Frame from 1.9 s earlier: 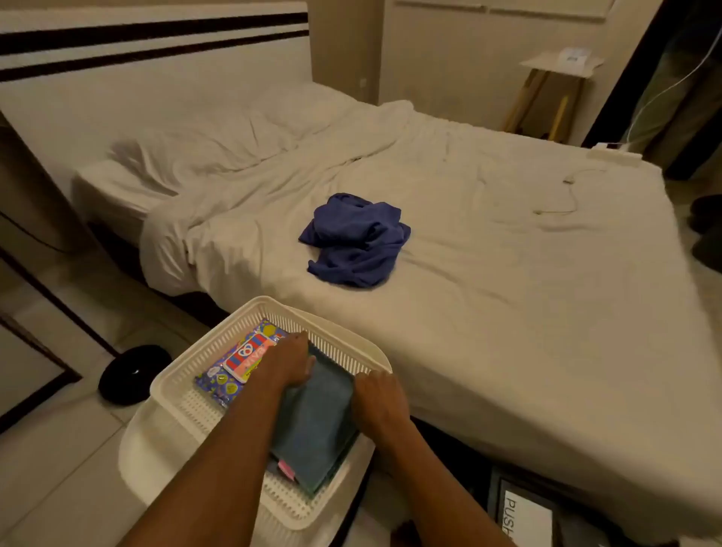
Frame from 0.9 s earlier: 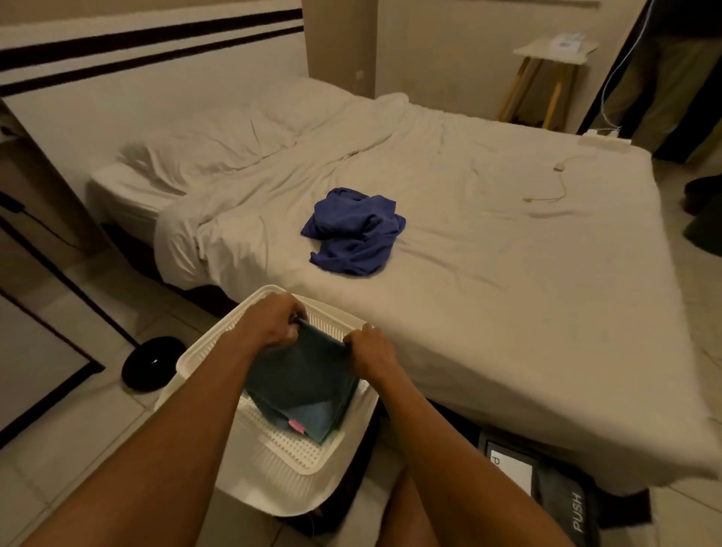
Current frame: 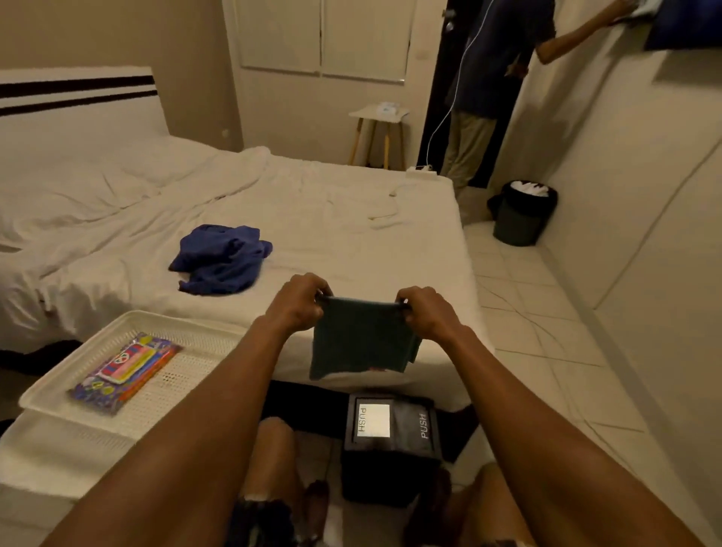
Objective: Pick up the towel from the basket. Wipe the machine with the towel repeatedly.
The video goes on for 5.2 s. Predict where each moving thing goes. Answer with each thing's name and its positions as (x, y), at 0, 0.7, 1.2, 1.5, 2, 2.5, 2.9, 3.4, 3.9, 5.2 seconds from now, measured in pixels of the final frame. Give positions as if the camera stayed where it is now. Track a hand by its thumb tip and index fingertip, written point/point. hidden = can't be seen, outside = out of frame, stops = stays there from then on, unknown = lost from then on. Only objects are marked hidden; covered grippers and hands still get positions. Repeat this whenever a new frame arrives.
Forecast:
blue towel with pink tag: (361, 336) (409, 424) (407, 450) (410, 446) (405, 427) (406, 427) (412, 433) (415, 437) (415, 431) (418, 438)
left hand: (319, 311)/(328, 300) (363, 390)/(373, 382) (364, 414)/(376, 412) (373, 419)/(380, 415) (374, 387)/(377, 383) (365, 410)/(362, 391) (375, 417)/(369, 396) (380, 417)/(377, 394) stops
right hand: (403, 313)/(397, 310) (449, 403)/(443, 400) (443, 434)/(437, 432) (443, 424)/(438, 423) (427, 406)/(432, 399) (379, 412)/(385, 389) (399, 423)/(411, 400) (397, 427)/(413, 404) (398, 420)/(410, 398) (405, 426)/(417, 405)

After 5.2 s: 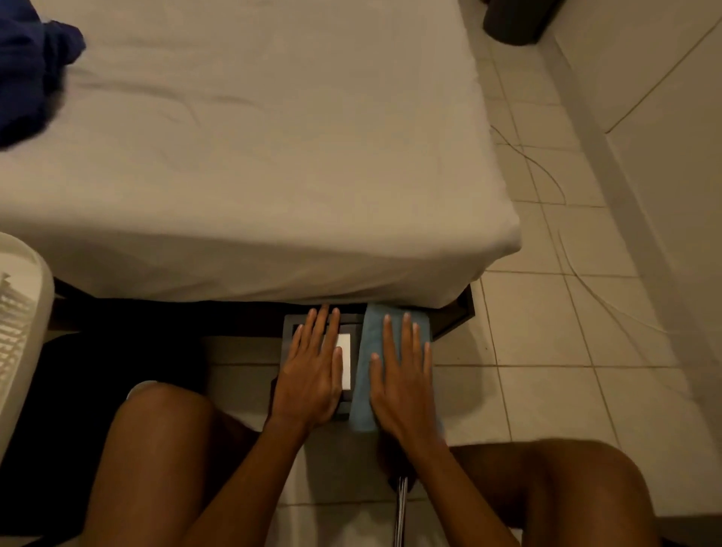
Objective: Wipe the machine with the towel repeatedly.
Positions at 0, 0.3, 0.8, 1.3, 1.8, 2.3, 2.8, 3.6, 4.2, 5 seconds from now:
right hand: (375, 355)/(392, 319) (372, 375)/(391, 339) (365, 347)/(375, 309) (369, 359)/(379, 320) (363, 346)/(376, 308) (373, 348)/(380, 312) (368, 361)/(379, 323) (368, 358)/(378, 320) (377, 350)/(394, 315) (382, 363)/(404, 329)

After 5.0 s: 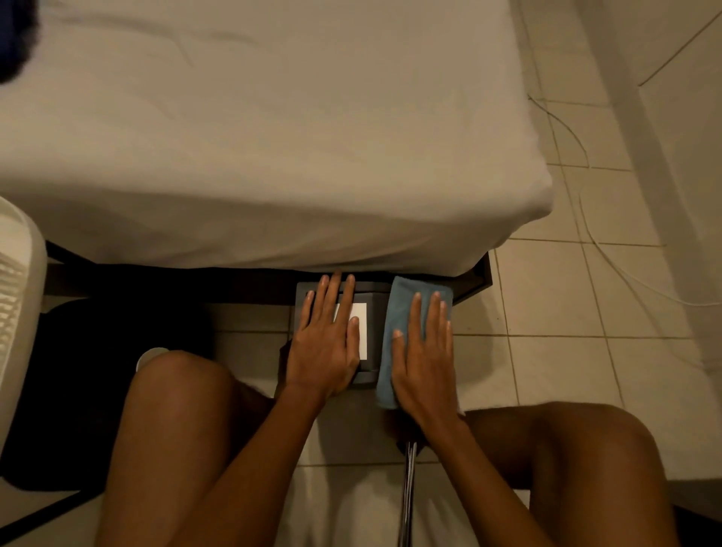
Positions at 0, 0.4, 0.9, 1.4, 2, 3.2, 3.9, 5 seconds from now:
right hand: (398, 332)/(421, 298) (401, 338)/(424, 303) (393, 341)/(411, 305) (391, 312)/(401, 276) (377, 336)/(385, 296) (382, 315)/(388, 277) (373, 328)/(386, 292) (385, 324)/(394, 284)

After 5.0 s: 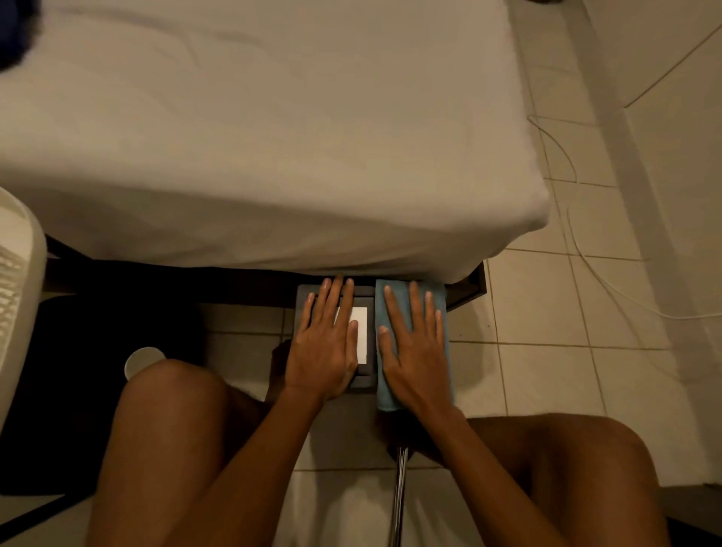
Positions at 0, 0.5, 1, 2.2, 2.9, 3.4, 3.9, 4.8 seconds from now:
blue towel with pink tag: (413, 344) (411, 347) (409, 348) (412, 347) (413, 348) (425, 360) (424, 354) (418, 352)
right hand: (384, 328)/(394, 289) (378, 338)/(389, 295) (376, 337)/(384, 296) (380, 329)/(390, 291) (378, 333)/(388, 294) (397, 348)/(414, 312) (400, 335)/(418, 300) (394, 324)/(417, 291)

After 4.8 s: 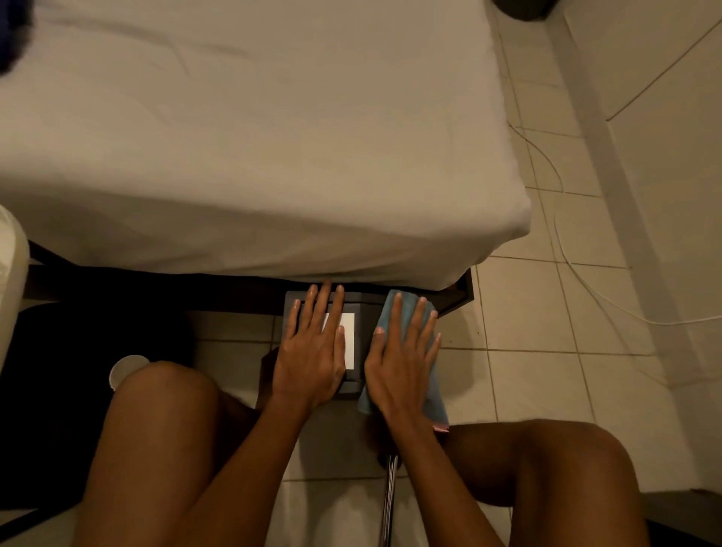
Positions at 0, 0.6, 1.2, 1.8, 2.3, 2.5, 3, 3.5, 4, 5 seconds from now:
blue towel with pink tag: (405, 358) (402, 359) (402, 347) (399, 353) (399, 348) (396, 345) (396, 352) (395, 339) (396, 351) (398, 355)
right hand: (381, 330)/(403, 298) (379, 337)/(399, 302) (387, 317)/(406, 287) (370, 333)/(380, 295) (370, 324)/(376, 287) (365, 323)/(375, 288) (361, 336)/(368, 298) (374, 315)/(387, 281) (368, 333)/(381, 296) (369, 338)/(384, 302)

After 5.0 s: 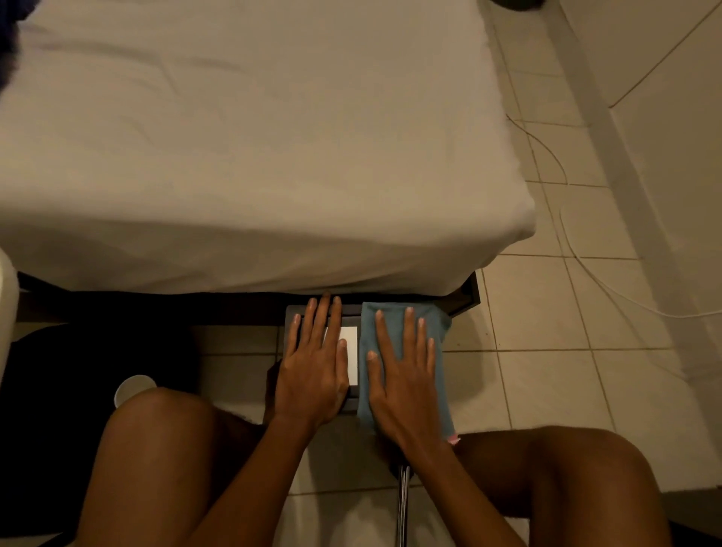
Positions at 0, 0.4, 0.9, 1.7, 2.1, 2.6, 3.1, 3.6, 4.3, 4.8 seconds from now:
blue towel with pink tag: (404, 369) (404, 363) (405, 360) (405, 365) (406, 353) (408, 366) (402, 362) (407, 347) (402, 369) (398, 363)
left hand: (340, 341)/(330, 301) (341, 341)/(332, 301) (341, 342)/(332, 301) (341, 342)/(334, 303) (343, 341)/(335, 302) (341, 343)/(333, 303) (342, 342)/(333, 303) (342, 342)/(335, 302) (340, 339)/(332, 303) (367, 324)/(359, 305)
right hand: (373, 352)/(387, 313) (377, 344)/(390, 306) (382, 340)/(399, 302) (373, 344)/(391, 307) (377, 332)/(391, 295) (380, 347)/(400, 310) (370, 342)/(383, 306) (382, 327)/(396, 292) (370, 350)/(381, 312) (433, 327)/(418, 302)

